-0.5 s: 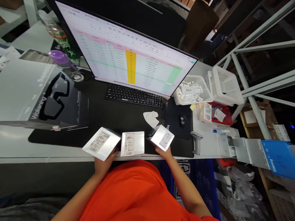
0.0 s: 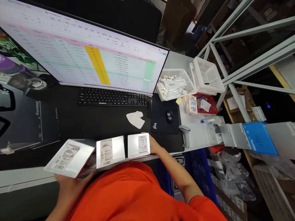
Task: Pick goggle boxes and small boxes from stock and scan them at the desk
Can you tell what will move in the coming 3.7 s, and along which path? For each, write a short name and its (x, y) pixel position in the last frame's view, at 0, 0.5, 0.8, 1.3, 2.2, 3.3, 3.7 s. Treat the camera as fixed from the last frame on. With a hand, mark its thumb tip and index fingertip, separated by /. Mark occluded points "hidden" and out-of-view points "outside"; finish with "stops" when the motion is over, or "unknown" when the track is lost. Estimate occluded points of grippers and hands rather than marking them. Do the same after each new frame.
right hand: (139, 153)/(140, 134) (148, 144)/(146, 130) (167, 120)/(171, 114) (165, 118)/(169, 113) (165, 117)/(169, 113) (164, 117)/(168, 113) (163, 118)/(166, 114)

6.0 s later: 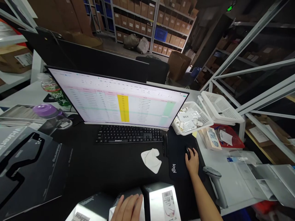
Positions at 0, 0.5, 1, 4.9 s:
silver-sided goggle box with barcode label: (127, 207) (127, 207) (127, 207) outside
right hand: (187, 153)/(188, 149) (186, 154)/(188, 149) (186, 154)/(193, 148) (31, 217)/(66, 175)

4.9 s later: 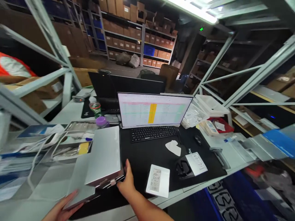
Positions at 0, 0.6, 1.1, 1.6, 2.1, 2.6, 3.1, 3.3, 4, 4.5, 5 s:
silver-sided goggle box with barcode label: (158, 180) (158, 180) (158, 180) (158, 180) (159, 180) (162, 177) (167, 173) (166, 171) (166, 172) (166, 174) (167, 170)
silver-sided goggle box with barcode label: (105, 155) (97, 159) (114, 152) stops
right hand: (116, 184)/(125, 160) (106, 202)/(116, 169) (169, 216)/(163, 207) (203, 199)/(195, 184) unknown

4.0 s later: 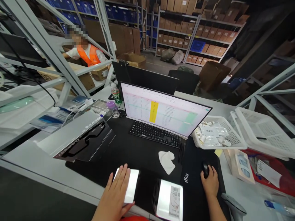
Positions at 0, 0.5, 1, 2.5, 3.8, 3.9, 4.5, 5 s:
left hand: (126, 195)/(130, 171) (129, 194)/(131, 170) (132, 194)/(131, 171) (119, 199)/(114, 172) (127, 191)/(130, 166) (127, 191)/(131, 166) (126, 196)/(130, 167) (126, 194)/(130, 166)
right hand: (203, 171)/(207, 166) (202, 171)/(205, 166) (204, 171)/(206, 165) (171, 148)/(173, 143) (204, 172)/(207, 166) (204, 171)/(208, 166) (203, 171)/(206, 166) (203, 170)/(205, 165)

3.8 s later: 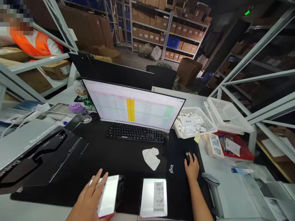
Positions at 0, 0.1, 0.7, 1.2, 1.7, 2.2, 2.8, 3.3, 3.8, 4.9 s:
silver-sided goggle box with barcode label: (109, 195) (107, 195) (107, 198) (108, 199) (110, 194) (101, 199) stops
left hand: (106, 203)/(106, 175) (106, 204)/(107, 175) (105, 209)/(105, 176) (104, 207)/(105, 175) (114, 201)/(110, 173) outside/(158, 176) (151, 216)/(158, 185) (147, 206)/(153, 191) (148, 220)/(153, 189) (150, 217)/(154, 187)

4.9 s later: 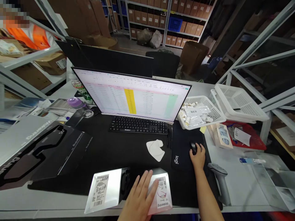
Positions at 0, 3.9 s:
right hand: (192, 149)/(196, 144) outside

